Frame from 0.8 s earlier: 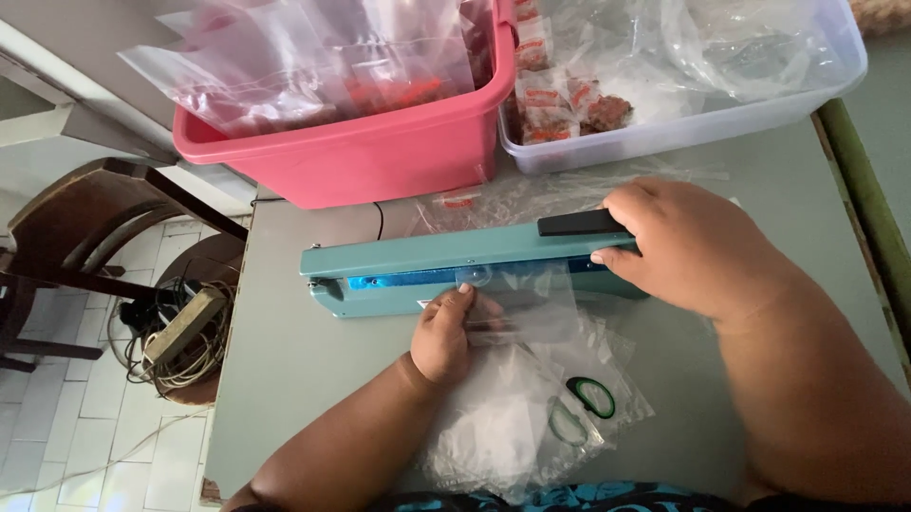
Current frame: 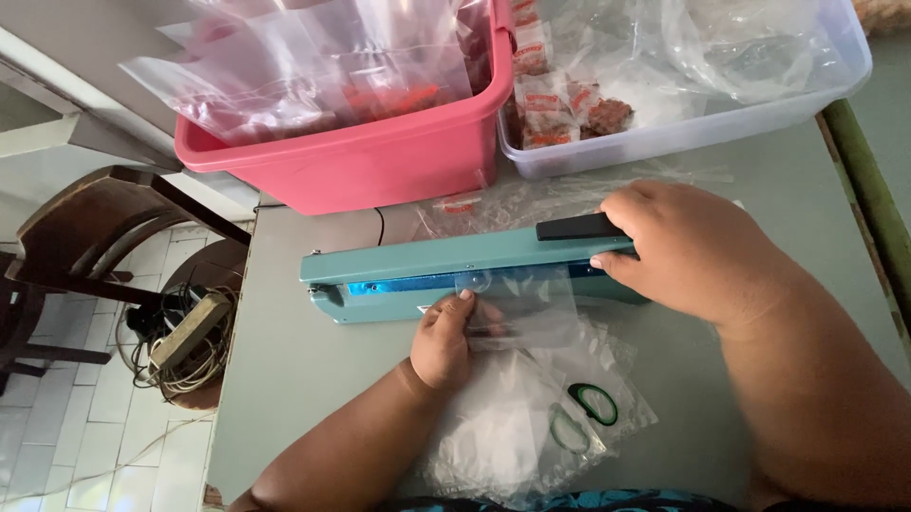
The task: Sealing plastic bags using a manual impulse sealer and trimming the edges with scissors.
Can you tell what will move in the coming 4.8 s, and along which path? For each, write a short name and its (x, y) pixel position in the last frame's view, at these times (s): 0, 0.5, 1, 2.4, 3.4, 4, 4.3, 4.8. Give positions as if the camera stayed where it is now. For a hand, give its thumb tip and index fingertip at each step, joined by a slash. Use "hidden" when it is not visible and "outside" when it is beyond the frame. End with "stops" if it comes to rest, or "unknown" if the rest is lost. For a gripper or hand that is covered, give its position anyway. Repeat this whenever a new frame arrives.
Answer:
teal impulse sealer with black handle: (484, 263) (482, 262) (482, 262) (492, 245) stops
small clear plastic bag: (517, 306) (515, 307) (515, 307) (514, 301) (527, 321) (503, 308) (499, 299) (497, 292)
left hand: (465, 292)/(496, 317) (466, 293)/(495, 318) (466, 292)/(497, 323) (467, 295)/(483, 320) (505, 331)/(520, 323) (448, 306)/(455, 291) (440, 307)/(449, 308) (433, 296)/(453, 315)
right hand: (605, 256)/(639, 246) (604, 257)/(634, 242) (606, 256)/(637, 243) (574, 275)/(553, 257) (540, 296)/(536, 295) (530, 325)/(534, 300) (532, 301)/(549, 303) (538, 270)/(536, 275)

